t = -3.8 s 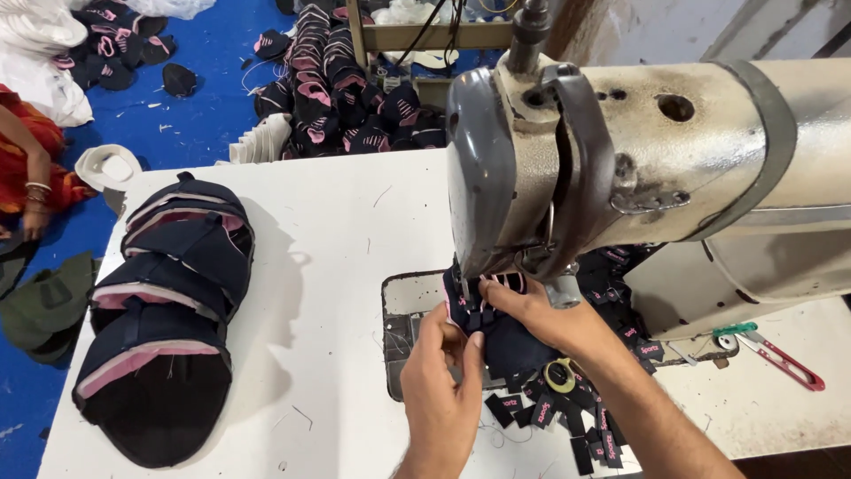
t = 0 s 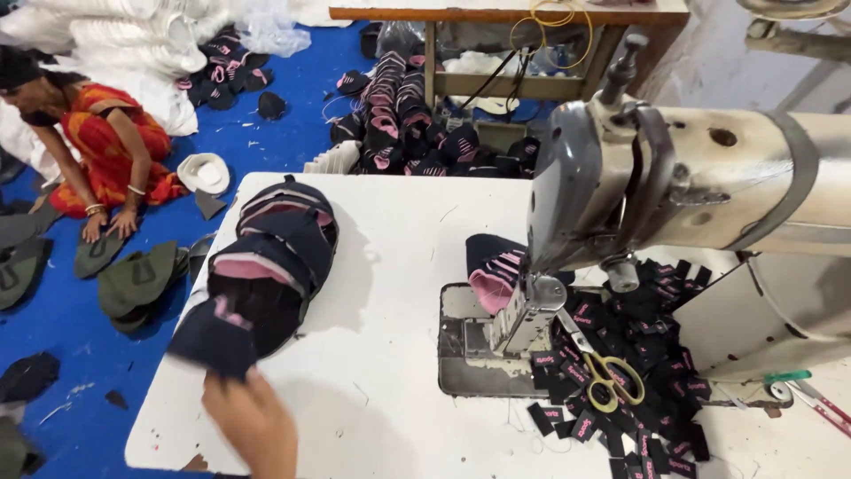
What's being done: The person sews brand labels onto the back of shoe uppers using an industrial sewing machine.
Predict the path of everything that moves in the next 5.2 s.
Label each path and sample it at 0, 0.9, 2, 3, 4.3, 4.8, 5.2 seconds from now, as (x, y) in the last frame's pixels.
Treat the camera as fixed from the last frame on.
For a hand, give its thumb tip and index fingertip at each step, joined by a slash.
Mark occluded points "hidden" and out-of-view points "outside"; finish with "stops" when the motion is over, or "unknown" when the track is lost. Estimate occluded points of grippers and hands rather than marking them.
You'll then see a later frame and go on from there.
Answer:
navy shoe upper with pink stripes: (215, 337) (490, 411) (453, 411) (451, 403) (443, 406) stops
scissors with brass handles: (593, 362) (593, 362) (618, 383) outside (550, 476) outside outside
left hand: (261, 370)/(237, 358) (481, 382)/(449, 377) (435, 353)/(425, 356) (440, 354)/(427, 357) (451, 365)/(422, 360) (446, 366)/(426, 363) (433, 355)/(414, 361)
right hand: (807, 433)/(799, 411) (502, 434)/(513, 400) (634, 420)/(627, 404) outside outside outside outside

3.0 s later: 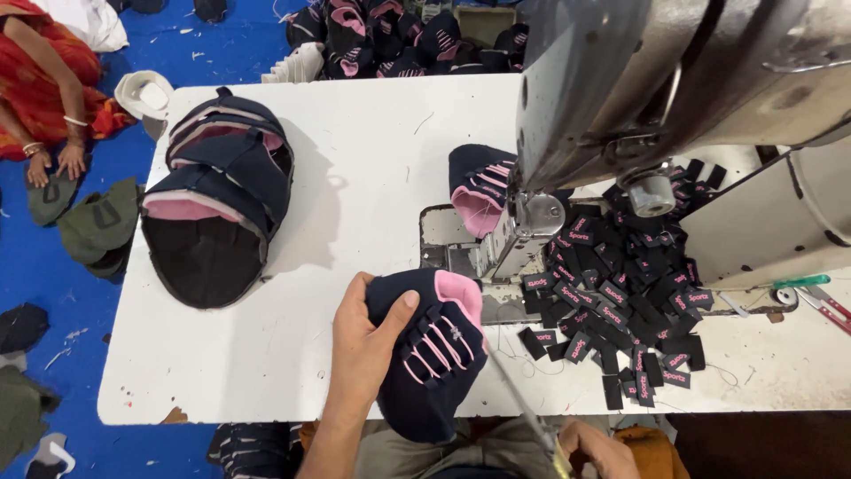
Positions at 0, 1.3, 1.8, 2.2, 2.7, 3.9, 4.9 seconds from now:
navy shoe upper with pink stripes: (428, 350) (419, 354) (419, 355) (417, 351) (414, 354) (439, 343) (520, 244)
scissors with brass handles: (548, 446) (544, 405) (557, 416) (526, 426) (530, 410) (647, 308) (647, 308)
left hand: (415, 292)/(402, 296) (429, 303)/(396, 300) (424, 304)/(401, 302) (407, 294)/(387, 301) (408, 297)/(388, 303) (447, 292)/(415, 287) (520, 173)/(489, 158)
right hand: outside/(560, 478) (549, 441)/(575, 403) (575, 437)/(585, 418) (527, 461)/(558, 434) (525, 445)/(559, 420) (470, 353)/(469, 336) (551, 265)/(535, 261)

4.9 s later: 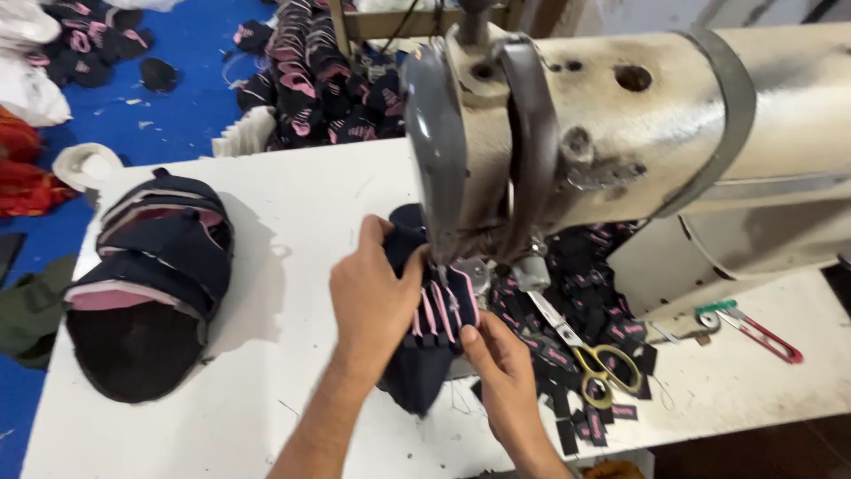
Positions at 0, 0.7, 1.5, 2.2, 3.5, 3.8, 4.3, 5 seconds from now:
navy shoe upper with pink stripes: (428, 317) (395, 322) (395, 322) (402, 326) (396, 317) (395, 315) (418, 323) (415, 323)
small black label with pink lettering: hidden hidden (458, 475) (407, 336) (438, 317) (442, 313) (445, 316) (441, 306)
left hand: (423, 249)/(393, 237) (311, 416)/(299, 405) (451, 469)/(449, 470) (408, 337)/(411, 333) (434, 325)/(421, 325) (435, 312)/(421, 307) (438, 307)/(395, 263) (434, 299)/(388, 261)
right hand: (467, 329)/(455, 325) (524, 258)/(532, 247) (527, 372)/(498, 364) (442, 339)/(436, 327) (452, 329)/(442, 334) (451, 326)/(443, 331) (457, 325)/(444, 339) (455, 316)/(441, 332)

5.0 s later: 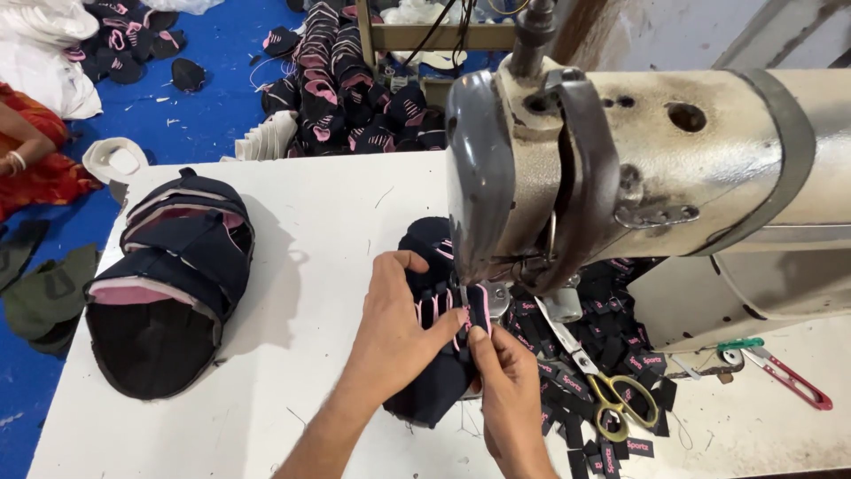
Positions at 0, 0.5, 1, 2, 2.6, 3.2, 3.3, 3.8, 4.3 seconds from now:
navy shoe upper with pink stripes: (435, 335) (435, 335) (431, 331) (436, 330) (433, 325) (431, 295) (432, 296) (415, 294) (406, 296)
small black label with pink lettering: (465, 321) (465, 320) (462, 319) (469, 318) (461, 315) (455, 291) hidden hidden hidden
left hand: (461, 314)/(416, 273) (457, 317)/(415, 270) (453, 313)/(413, 263) (458, 313)/(417, 261) (454, 310)/(410, 257) (444, 282)/(410, 235) (445, 280)/(410, 234) (432, 257)/(392, 220) (440, 208)/(441, 185)
right hand: (478, 332)/(462, 347) (478, 334)/(469, 367) (474, 328)/(469, 364) (491, 330)/(485, 368) (476, 326)/(484, 362) (625, 370)/(637, 325) (781, 325)/(799, 308) (767, 351)/(830, 338) (618, 423)/(603, 366)

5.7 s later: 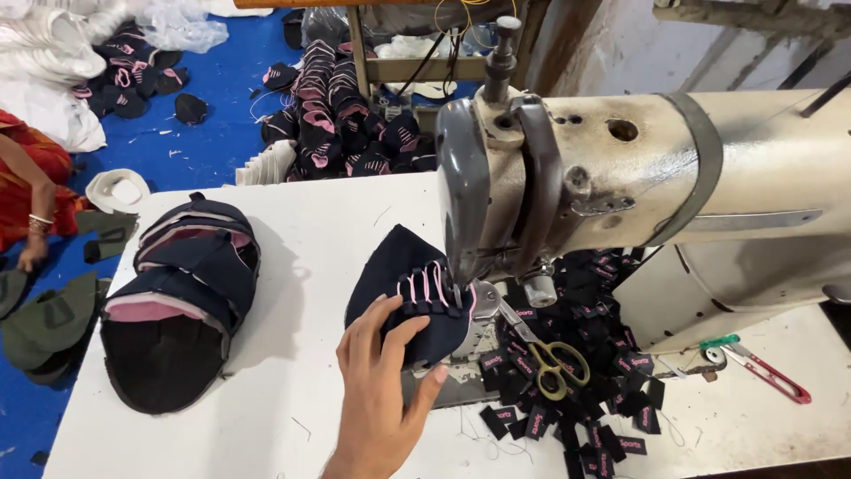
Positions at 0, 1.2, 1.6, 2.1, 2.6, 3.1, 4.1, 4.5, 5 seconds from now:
navy shoe upper with pink stripes: (410, 295) (518, 358) (492, 356) (491, 341) (500, 329) (499, 339) (509, 332) (509, 332) (499, 333)
left hand: (443, 365)/(423, 322) (471, 330)/(455, 326) (459, 327)/(452, 332) (441, 312)/(435, 323) (457, 311)/(449, 309) (457, 326)/(447, 318) (459, 325)/(447, 318) (456, 332)/(445, 319) (457, 325)/(453, 321)

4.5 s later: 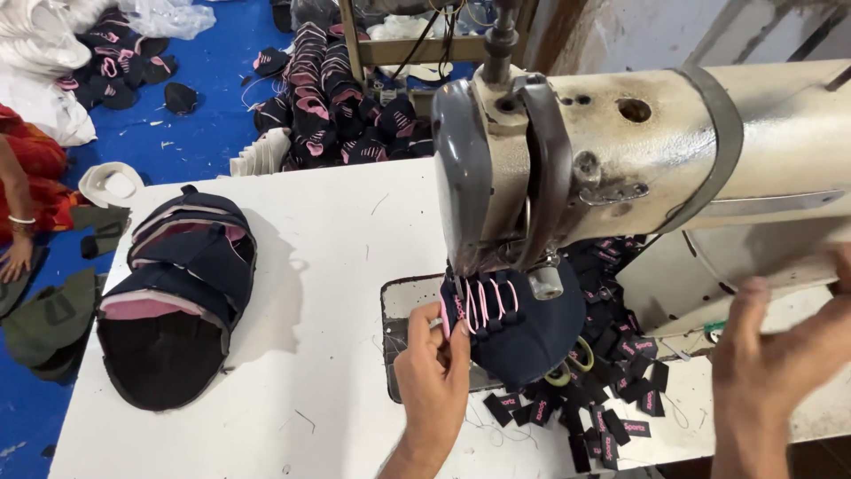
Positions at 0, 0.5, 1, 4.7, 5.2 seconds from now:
navy shoe upper with pink stripes: (516, 323) (505, 324) (501, 325) (352, 272) (424, 279)
small black label with pink lettering: (460, 307) (460, 302) (456, 302) (368, 308) hidden
left hand: (461, 324)/(450, 311) (463, 317)/(458, 313) (460, 306)/(455, 311) (319, 277)/(302, 288) (242, 319)/(185, 310)
right hand: (739, 280)/(799, 255) (487, 302)/(492, 271) (480, 290)/(481, 276) unknown

